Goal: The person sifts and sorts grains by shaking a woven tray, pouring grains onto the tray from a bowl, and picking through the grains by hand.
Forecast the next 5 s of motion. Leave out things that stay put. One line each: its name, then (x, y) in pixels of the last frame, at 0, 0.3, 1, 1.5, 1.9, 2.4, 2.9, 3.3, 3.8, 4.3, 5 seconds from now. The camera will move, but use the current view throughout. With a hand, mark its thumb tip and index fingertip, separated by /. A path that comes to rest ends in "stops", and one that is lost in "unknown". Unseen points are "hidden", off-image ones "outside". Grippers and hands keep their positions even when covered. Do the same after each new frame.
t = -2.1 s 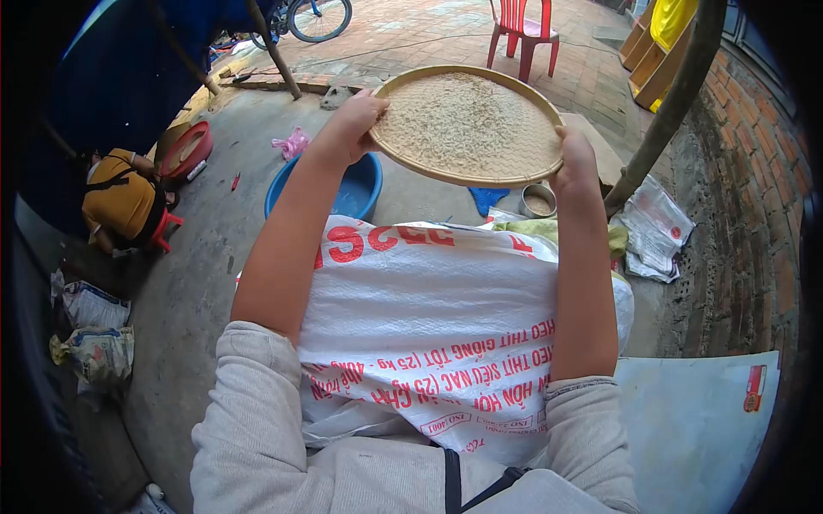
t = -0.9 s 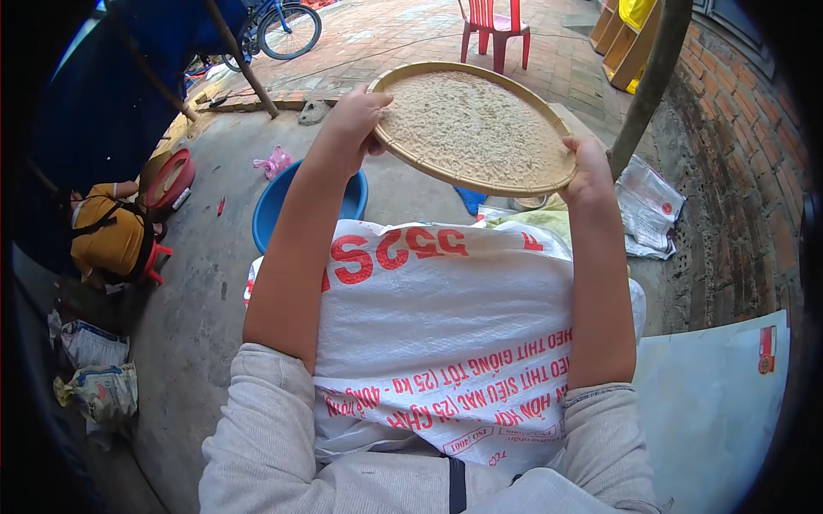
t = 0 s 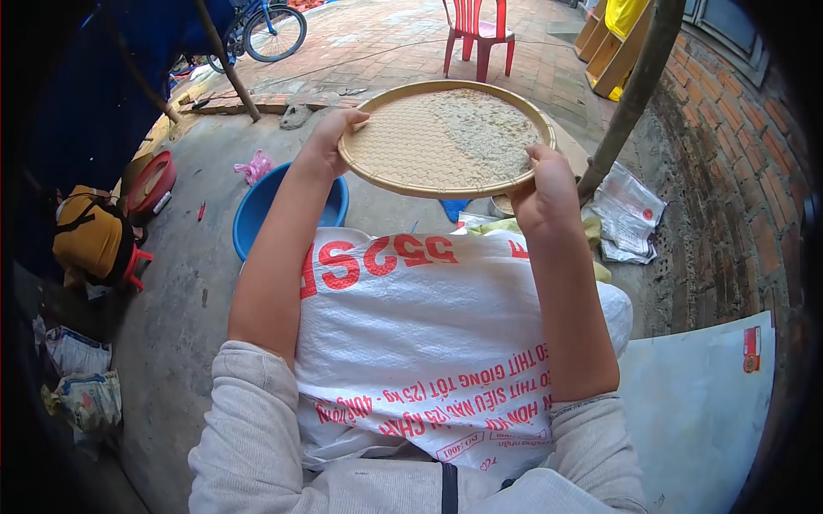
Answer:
round woven tray: (446, 139) (470, 130) (499, 132) (471, 129) (457, 132) (467, 142) (494, 141) (492, 142) (487, 137) (469, 146) (467, 137)
left hand: (370, 108)/(383, 115) (387, 109)/(389, 103) (416, 104)/(420, 104) (389, 109)/(400, 114) (376, 103)/(386, 111) (387, 117)/(393, 112) (407, 122)/(415, 110) (406, 119)/(413, 108) (402, 113)/(407, 105) (380, 119)/(383, 116) (379, 106)/(382, 105)
right hand: (534, 145)/(524, 140) (558, 141)/(549, 136) (580, 156)/(571, 150) (568, 143)/(569, 132) (548, 147)/(563, 134) (552, 149)/(558, 144) (574, 154)/(563, 151) (579, 154)/(568, 152) (571, 148)/(560, 147) (564, 145)/(555, 141) (564, 143)/(558, 139)

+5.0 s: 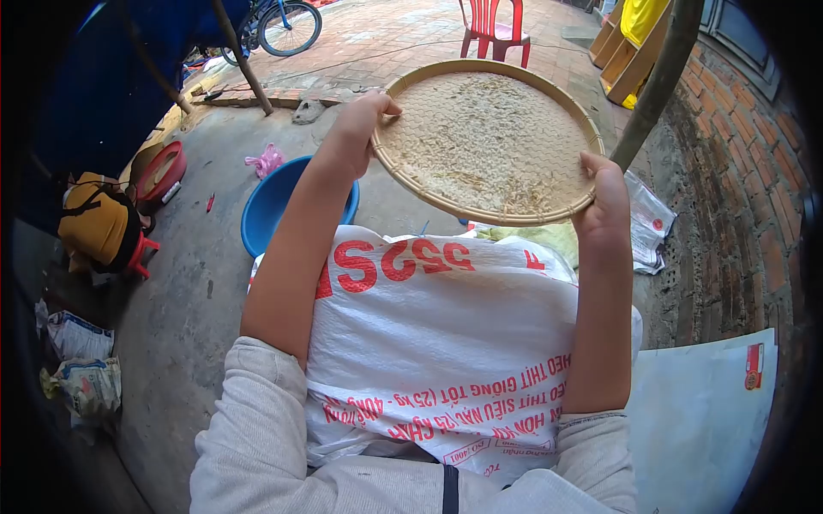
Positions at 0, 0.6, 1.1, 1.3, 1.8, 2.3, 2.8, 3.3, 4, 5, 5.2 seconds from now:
round woven tray: (487, 141) (476, 144) (471, 144) (496, 145) (499, 108) (447, 135) (435, 221) stops
left hand: (399, 105)/(401, 105) (388, 100)/(398, 96) (388, 107)/(400, 111) (408, 110)/(415, 110) (398, 85)/(403, 92) (395, 151)/(398, 156) (394, 234)/(397, 237) (396, 218)/(392, 210) (418, 208)/(428, 211) (423, 197)/(430, 201) (415, 188)/(421, 189)
right hand: (583, 152)/(576, 148) (569, 158)/(567, 153) (572, 156)/(567, 150) (585, 160)/(574, 155) (588, 108)/(576, 111) (502, 118)/(516, 111) (475, 213)/(482, 207) (454, 217)/(457, 202) (426, 213)/(427, 208) (421, 192)/(420, 190) (419, 183)/(415, 183)

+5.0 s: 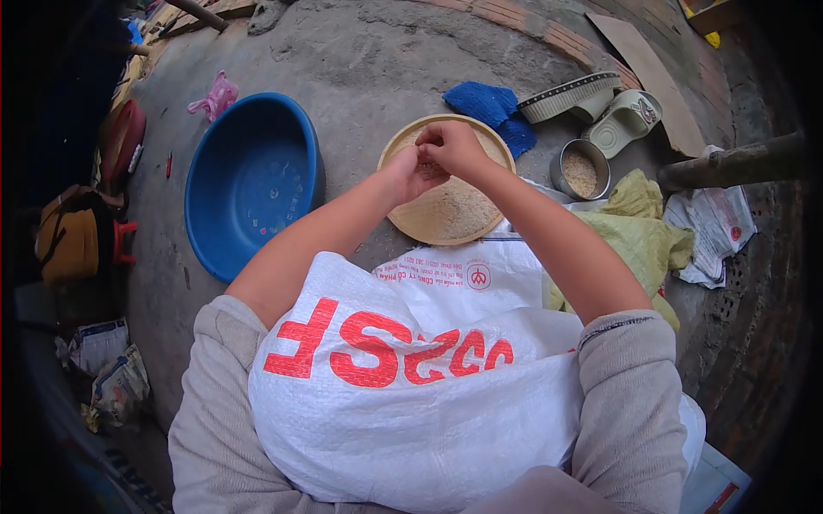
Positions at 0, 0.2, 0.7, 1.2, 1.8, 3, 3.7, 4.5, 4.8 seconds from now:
left hand: (430, 148)/(443, 152) (417, 132)/(428, 133) (476, 89)/(478, 98) (492, 125)/(505, 110) (444, 195)/(453, 185) (464, 203)/(472, 199) (495, 193)/(504, 180) (478, 174)/(490, 169) (501, 158)/(511, 150)
right hand: (424, 147)/(423, 139) (422, 131)/(414, 128) (470, 86)/(450, 95) (519, 119)/(507, 118) (497, 141)/(479, 149) (499, 144)/(487, 152) (509, 142)/(512, 148) (504, 147)/(496, 155) (487, 140)/(481, 148)

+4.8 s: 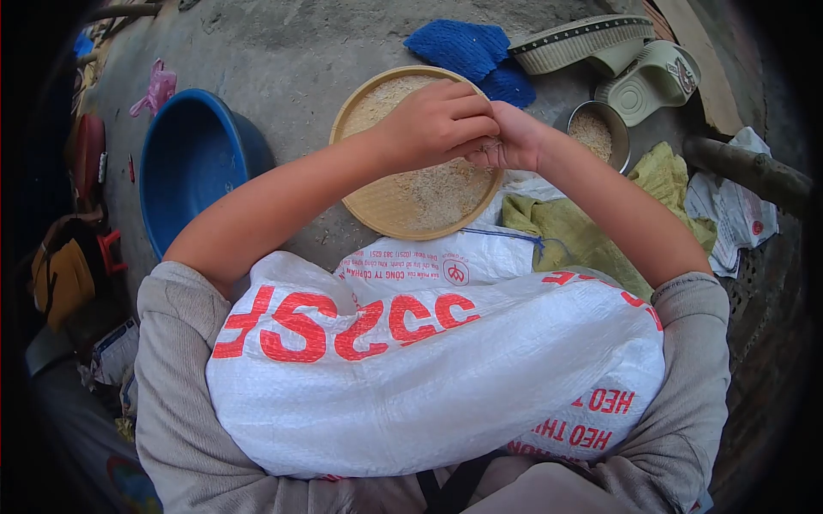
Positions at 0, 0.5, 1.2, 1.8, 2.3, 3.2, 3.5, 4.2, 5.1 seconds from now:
left hand: (481, 143)/(495, 134) (443, 189)/(459, 180) (495, 141)/(512, 134) (478, 127)/(479, 112) (451, 212)/(469, 200) (497, 180)/(511, 171) (497, 170)/(504, 156) (402, 132)/(406, 105) (429, 193)/(445, 180)
right hand: (463, 110)/(454, 123) (489, 102)/(503, 112) (480, 100)/(469, 111) (572, 122)/(601, 145) (594, 146)/(602, 156) (492, 126)/(463, 143) (503, 144)/(491, 158) (487, 99)/(475, 116) (494, 119)/(490, 130)

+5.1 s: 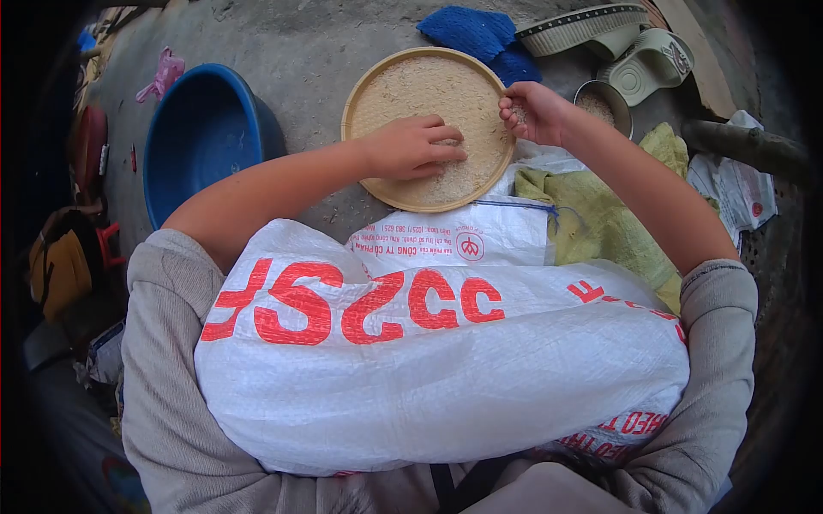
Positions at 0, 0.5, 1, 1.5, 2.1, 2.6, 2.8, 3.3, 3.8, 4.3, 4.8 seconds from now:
round woven tray: (427, 130) (427, 130) (427, 130) (427, 130) (427, 130) (427, 130) (427, 130) (427, 130) (427, 130) (433, 122) (463, 80)
left hand: (444, 162)/(460, 148) (492, 134)/(503, 125) (437, 165)/(447, 157) (479, 104)/(484, 99) (446, 112)/(452, 83) (431, 118)/(434, 112) (500, 99)/(500, 89) (410, 120)/(413, 110) (349, 89)/(340, 76) (369, 77)/(369, 68) (383, 39)/(388, 34)
right hand: (505, 94)/(502, 104) (494, 101)/(476, 115) (558, 78)/(573, 96) (565, 65)/(567, 78) (525, 64)/(521, 75) (499, 69)/(485, 86) (483, 67)/(467, 88) (592, 74)/(599, 89) (588, 91)/(599, 95) (557, 87)/(567, 90) (548, 65)/(553, 75)

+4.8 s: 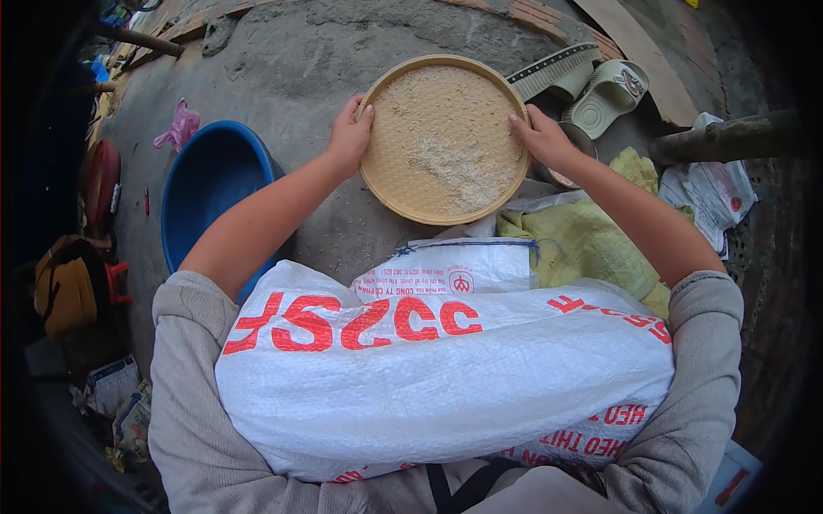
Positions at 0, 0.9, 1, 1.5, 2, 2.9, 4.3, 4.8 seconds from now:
round woven tray: (444, 139) (422, 141) (419, 140) (194, 122) (174, 191) (398, 122) (421, 106) (448, 127)
left hand: (377, 107)/(380, 102) (357, 116)/(360, 112) (348, 116)/(352, 112) (129, 156)/(127, 148) (138, 219)/(128, 199) (319, 111)/(320, 104) (351, 124)/(355, 115) (383, 97)/(387, 92)
right hand: (513, 116)/(519, 124) (525, 125)/(521, 123) (532, 130)/(528, 122) (522, 138)/(520, 134) (509, 131)/(508, 126) (479, 105)/(479, 111) (492, 89)/(489, 85) (696, 366)/(691, 362)

